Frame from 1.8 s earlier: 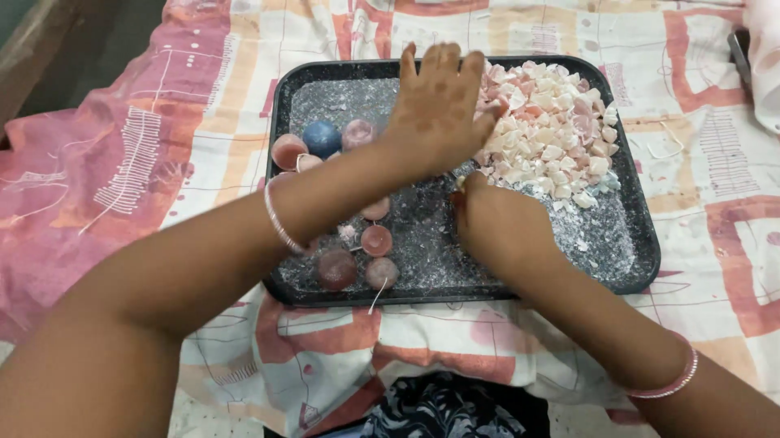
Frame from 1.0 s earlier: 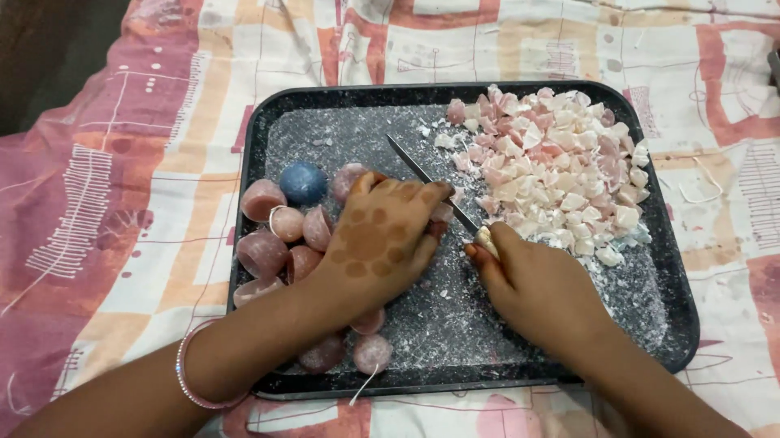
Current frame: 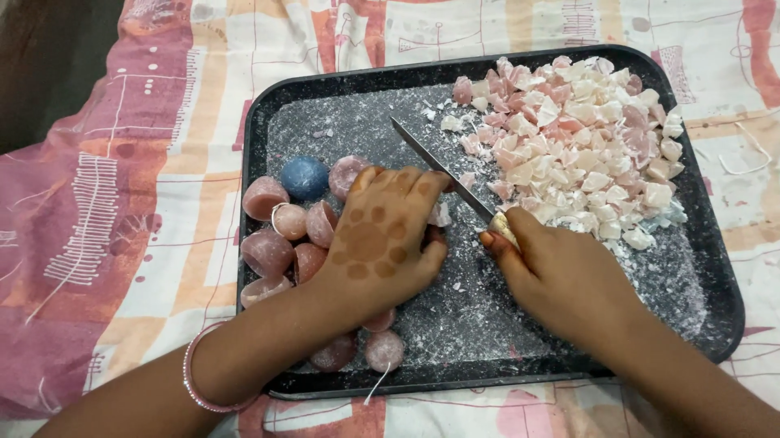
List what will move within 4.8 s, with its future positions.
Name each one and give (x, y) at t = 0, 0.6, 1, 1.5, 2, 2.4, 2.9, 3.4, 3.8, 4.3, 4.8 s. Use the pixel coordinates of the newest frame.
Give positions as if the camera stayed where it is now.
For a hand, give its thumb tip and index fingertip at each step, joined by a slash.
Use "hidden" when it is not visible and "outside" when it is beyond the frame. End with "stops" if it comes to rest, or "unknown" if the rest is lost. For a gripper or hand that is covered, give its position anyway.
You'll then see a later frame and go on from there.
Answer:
knife with cream handle: (466, 195) (467, 193) (464, 192) (501, 143) (470, 160) (475, 161) (474, 163) (474, 162) (497, 142) (501, 154) (498, 156)
small pink wax chunk: (439, 214) (443, 215) (443, 221) (447, 213) (457, 207) (471, 208) (473, 217) (472, 222) (476, 225) (473, 224) (479, 227)
left hand: (437, 235)/(443, 184) (446, 230)/(436, 199) (449, 242)/(441, 203) (450, 227)/(447, 193) (457, 226)/(443, 211) (460, 226)/(454, 198) (458, 237)/(467, 203) (462, 242)/(471, 208) (473, 241)/(472, 203) (474, 235)/(468, 207) (471, 228)/(465, 206)
right hand: (485, 239)/(517, 244) (490, 238)/(517, 240) (487, 241)/(512, 235) (518, 207)/(526, 214) (495, 227)/(505, 206) (500, 221)/(506, 207) (494, 239)/(498, 201) (496, 232)/(495, 207) (500, 213)/(498, 209) (497, 227)/(497, 216) (493, 226)/(490, 217)

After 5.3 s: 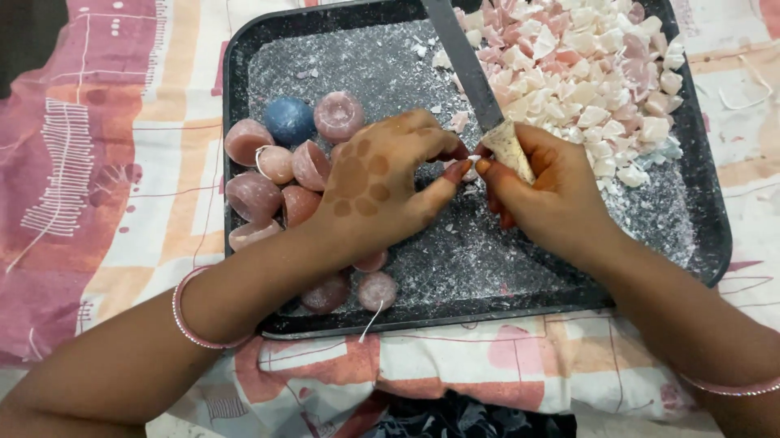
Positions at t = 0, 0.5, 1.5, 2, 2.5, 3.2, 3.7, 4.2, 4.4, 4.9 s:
knife with cream handle: (479, 94) (479, 95) (482, 97) (524, 69) (513, 66) (465, 97) (474, 92) (477, 90) (486, 76) (467, 96)
left hand: (461, 170)/(454, 152) (460, 171)/(452, 157) (451, 184)/(455, 152) (446, 189)/(454, 151) (447, 180)/(441, 151) (437, 178)/(446, 127) (439, 190)/(455, 143) (452, 185)/(443, 152) (451, 182)/(441, 152) (450, 182)/(448, 141)
right hand: (484, 166)/(476, 161) (480, 166)/(476, 162) (494, 172)/(478, 165) (510, 142)/(501, 138) (507, 149)/(500, 145) (482, 174)/(483, 175) (486, 169)/(482, 162) (492, 177)/(504, 114) (500, 170)/(511, 113) (487, 178)/(491, 133)

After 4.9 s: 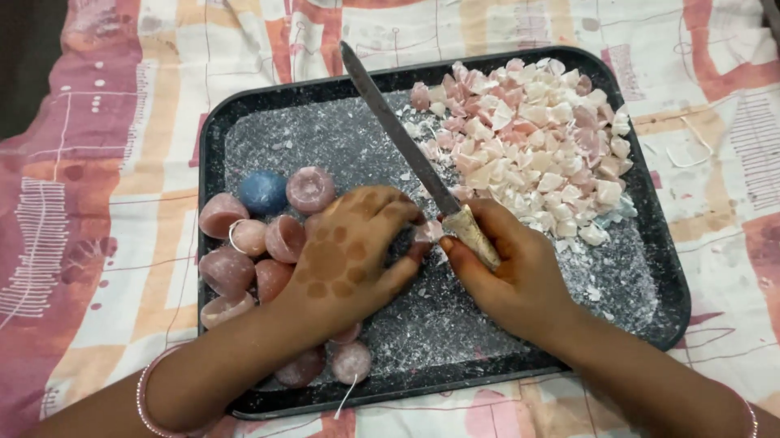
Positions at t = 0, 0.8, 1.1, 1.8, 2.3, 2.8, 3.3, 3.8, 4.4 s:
knife with cream handle: (427, 173) (403, 188) (401, 196) (423, 151) (418, 181) (417, 180) (421, 165) (416, 154) (425, 154)
left hand: (416, 252)/(412, 214) (413, 246)/(407, 217) (410, 248)/(404, 217) (407, 244)/(399, 220) (394, 253)/(404, 206) (415, 249)/(405, 216) (416, 244)/(403, 221) (409, 251)/(398, 229) (412, 254)/(391, 251)
right hand: (450, 247)/(452, 205) (441, 258)/(437, 233) (439, 265)/(437, 240) (456, 225)/(463, 181) (455, 230)/(460, 193) (460, 232)/(467, 183) (461, 219)/(482, 167) (459, 222)/(484, 165) (470, 212)/(474, 187)

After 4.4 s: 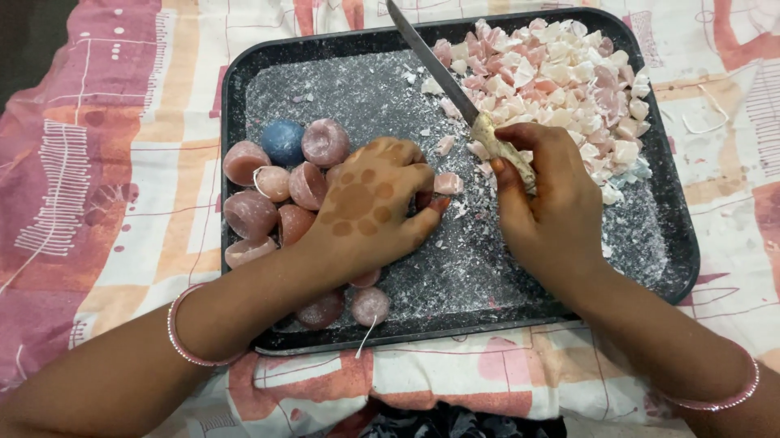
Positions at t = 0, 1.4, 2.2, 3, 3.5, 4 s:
knife with cream handle: (461, 100) (412, 145) (442, 104) (424, 144) (450, 124) (439, 152)
small pink wax chunk: (446, 184) (449, 182) (449, 185) (416, 162) (424, 156) (421, 156)
left hand: (442, 204)/(420, 201) (442, 206)/(432, 183) (438, 201)/(438, 168) (418, 177)/(396, 145) (421, 173)/(412, 150) (422, 171)/(411, 152)
right hand: (504, 162)/(511, 134) (467, 191)/(457, 143) (482, 185)/(497, 122) (459, 205)/(474, 166) (477, 187)/(493, 153) (474, 200)/(487, 174)

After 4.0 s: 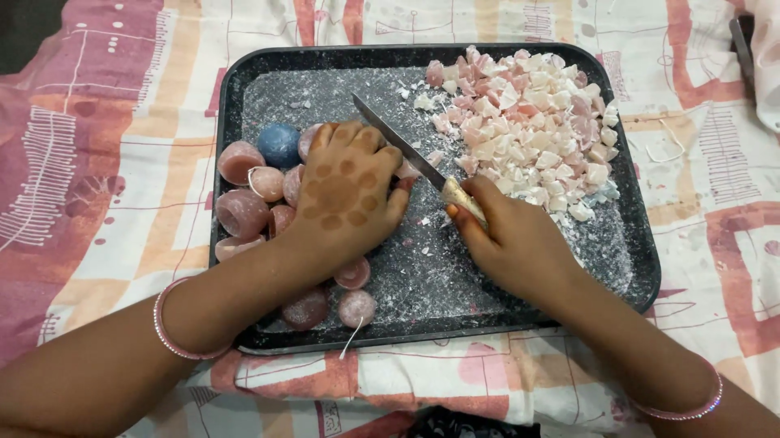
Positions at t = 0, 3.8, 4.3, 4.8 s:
knife with cream handle: (424, 167) (413, 178) (408, 178) (414, 165)
right hand: (455, 213)/(467, 190) (438, 235)/(461, 237) (442, 239)/(458, 236) (439, 218)/(460, 219)

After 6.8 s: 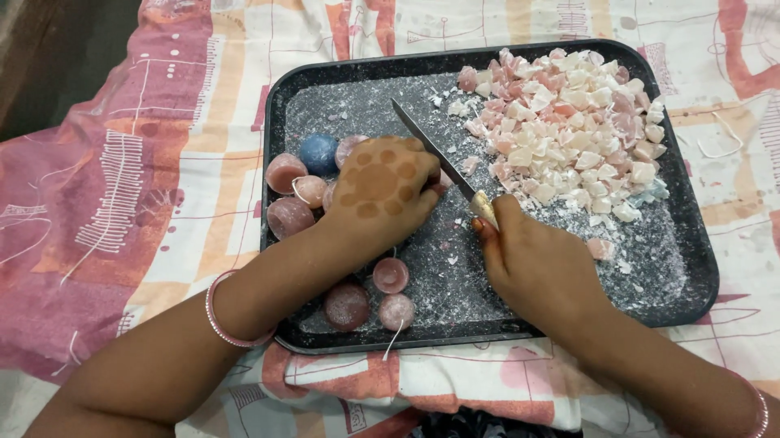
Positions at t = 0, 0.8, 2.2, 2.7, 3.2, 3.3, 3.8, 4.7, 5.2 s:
knife with cream handle: (451, 170) (451, 172) (452, 180) (448, 168) (450, 162) (450, 163) (451, 166) (450, 157) (535, 90)
left hand: (439, 191)/(429, 186) (433, 185)/(426, 180) (454, 155)/(435, 76) (431, 120)/(394, 39) (423, 131)/(397, 39) (423, 134)/(400, 43) (422, 135)/(399, 43) (423, 130)/(398, 46) (495, 207)/(488, 119)
right hand: (484, 230)/(503, 224) (485, 228)/(503, 219) (484, 226)/(501, 225) (493, 231)/(511, 228) (492, 225)/(509, 221) (490, 223)/(508, 223) (489, 220)/(507, 219) (488, 205)/(507, 203) (553, 141)/(547, 163)

